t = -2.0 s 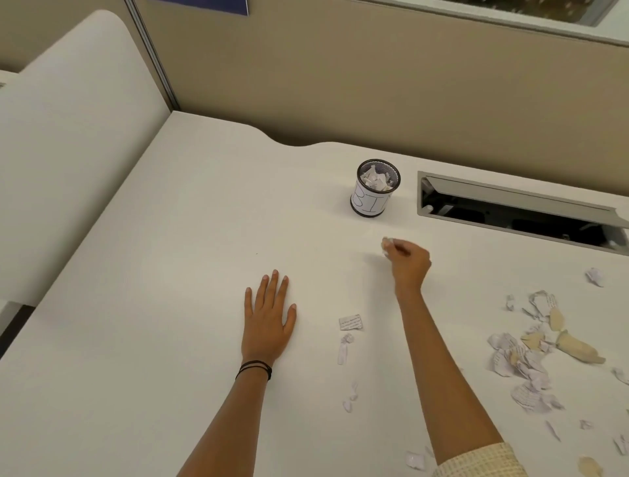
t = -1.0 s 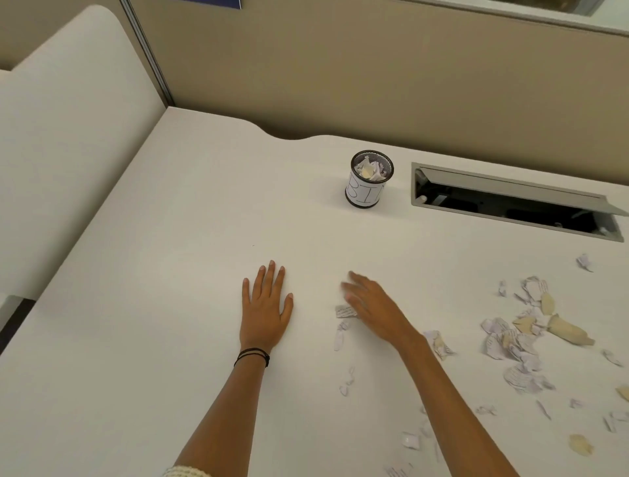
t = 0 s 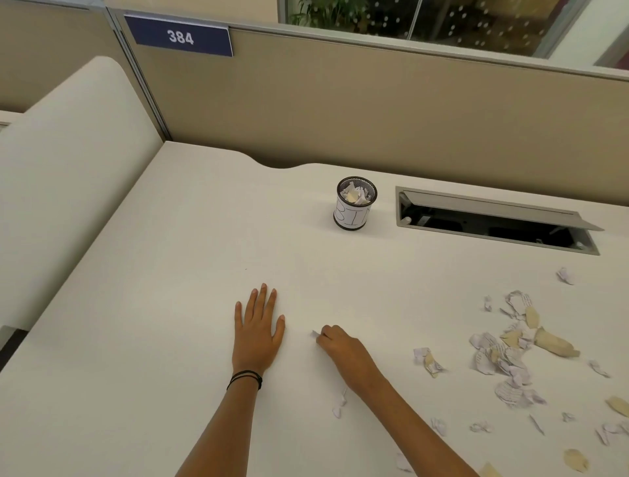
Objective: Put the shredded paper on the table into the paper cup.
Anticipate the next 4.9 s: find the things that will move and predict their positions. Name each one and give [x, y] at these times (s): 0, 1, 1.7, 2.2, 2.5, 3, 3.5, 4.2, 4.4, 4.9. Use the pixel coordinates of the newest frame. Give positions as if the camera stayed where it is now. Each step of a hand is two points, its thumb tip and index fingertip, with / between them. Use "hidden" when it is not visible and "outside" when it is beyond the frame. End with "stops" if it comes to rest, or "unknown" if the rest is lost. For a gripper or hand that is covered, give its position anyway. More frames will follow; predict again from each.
printed paper scrap and strip: [316, 334] [361, 202] stops
bunch of crumpled white paper: [484, 352] hidden [471, 350] [424, 352] [429, 357] [395, 350] [381, 347] [373, 349] [372, 340] [376, 290]
right hand: [323, 366]/[326, 356] [379, 199]/[369, 176] [460, 349]/[462, 334] [431, 351]/[423, 333] [416, 361]/[426, 335] [406, 352]/[397, 339] [394, 340]/[380, 326] [368, 361]/[375, 329] [365, 357]/[363, 335] [374, 290]/[372, 294]

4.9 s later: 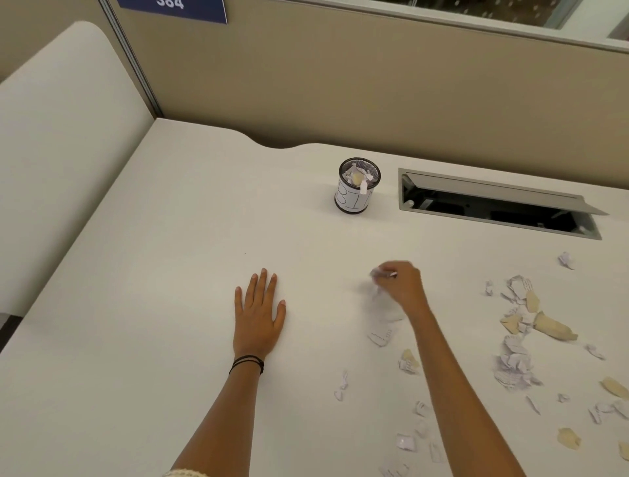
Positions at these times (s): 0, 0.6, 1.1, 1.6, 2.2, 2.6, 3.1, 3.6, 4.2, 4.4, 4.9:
labeled cup with black rim: [356, 186] [356, 186] [356, 186] [356, 186] [348, 185] [337, 186] stops
bunch of crumpled white paper: [379, 275] [365, 171] [364, 173] [360, 172] hidden hidden hidden hidden hidden hidden hidden
small white paper scrap: hidden hidden hidden hidden hidden hidden hidden [372, 205] [354, 169] hidden hidden
right hand: [377, 275]/[375, 279] [366, 170]/[367, 165] [386, 164]/[371, 157] [342, 190]/[351, 179] [335, 183]/[339, 184] [364, 146]/[361, 157] [346, 192]/[337, 178] [383, 203]/[376, 202] [361, 175]/[356, 161] [387, 197]/[377, 186] [376, 338]/[375, 315]

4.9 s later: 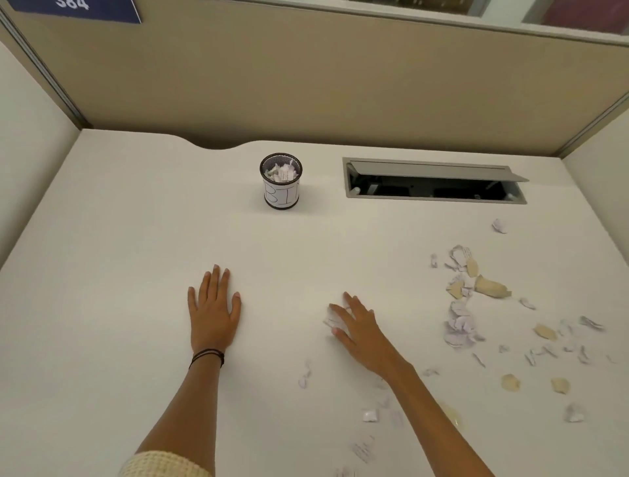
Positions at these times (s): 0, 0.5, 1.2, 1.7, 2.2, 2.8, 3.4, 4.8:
flat printed paper piece: [334, 320] [332, 300] [329, 272] [279, 169] hidden hidden hidden hidden
yellow and white crumpled scrap: [367, 344] [367, 344] [367, 344] [367, 344] [367, 344] [364, 346] [345, 324] hidden
left hand: [234, 294]/[225, 272] [240, 324]/[230, 299] stops
right hand: [332, 325]/[332, 303] [322, 360]/[316, 344] [321, 276]/[316, 272] [284, 168]/[278, 160] [351, 236]/[338, 225] [368, 357]/[356, 345] [352, 320]/[346, 323] [321, 333]/[318, 313]

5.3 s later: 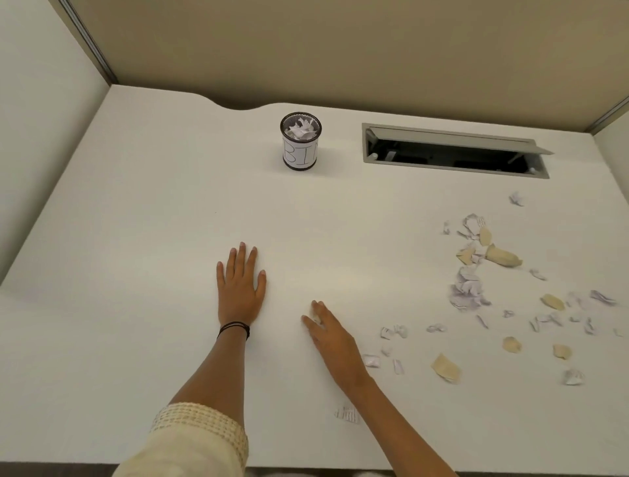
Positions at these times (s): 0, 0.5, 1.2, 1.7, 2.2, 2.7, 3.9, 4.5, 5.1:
yellow and white crumpled scrap: hidden hidden [327, 178] [305, 126] [305, 126] [305, 126] hidden hidden hidden
clump of white and tan scraps: [469, 255] [469, 255] [469, 255] [469, 255] [462, 254] [454, 253] [344, 209] [298, 124] [298, 129]
right hand: [295, 340]/[298, 311] [324, 339]/[312, 315] [321, 177]/[319, 169] [326, 129]/[321, 125] [455, 240]/[464, 225] [454, 264]/[450, 251] [336, 210]/[332, 208] [299, 115]/[298, 114] [290, 143]/[296, 135]

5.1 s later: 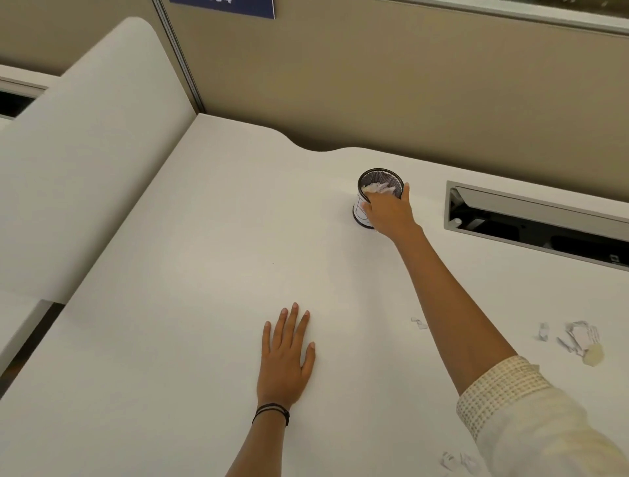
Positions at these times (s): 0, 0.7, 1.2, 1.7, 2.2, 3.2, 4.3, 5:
thin white paper sliver: [419, 323] [419, 323] [421, 310] [424, 297] [390, 188] hidden hidden hidden
long tan paper piece with white scrap: [535, 387] [535, 387] [535, 387] [535, 387] [535, 387] [523, 378] [400, 190] [373, 184]
right hand: [365, 202]/[372, 191] [418, 238]/[411, 218] [410, 359]/[406, 341] [412, 294]/[410, 292] [390, 191]/[386, 184] [516, 400]/[522, 378] [401, 197]/[405, 190] [374, 190]/[372, 190]

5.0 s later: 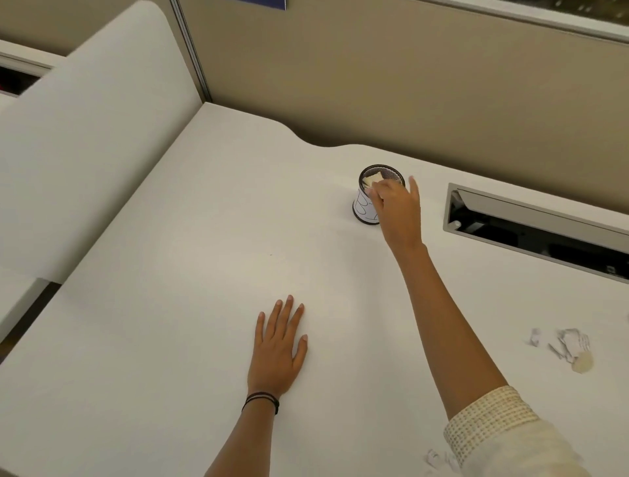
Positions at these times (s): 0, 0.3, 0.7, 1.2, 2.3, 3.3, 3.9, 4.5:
labeled cup with black rim: [374, 195] [374, 195] [388, 188] [383, 195] stops
curled white and tan paper scraps: [574, 349] [574, 349] [574, 349] [574, 349] [574, 349] [525, 347] [442, 235] [390, 184]
left hand: [301, 335]/[299, 305] [301, 337]/[299, 305] [301, 336]/[299, 306] [300, 337]/[298, 306] [322, 338]/[307, 303] [313, 338]/[310, 310] [309, 334]/[309, 305] [307, 334]/[307, 305]
right hand: [376, 187]/[373, 188] [365, 189]/[381, 187] [366, 186]/[381, 186] [396, 198]/[394, 187] [617, 323]/outside [525, 356]/[517, 361] [436, 237]/[437, 230] [418, 180]/[414, 171]

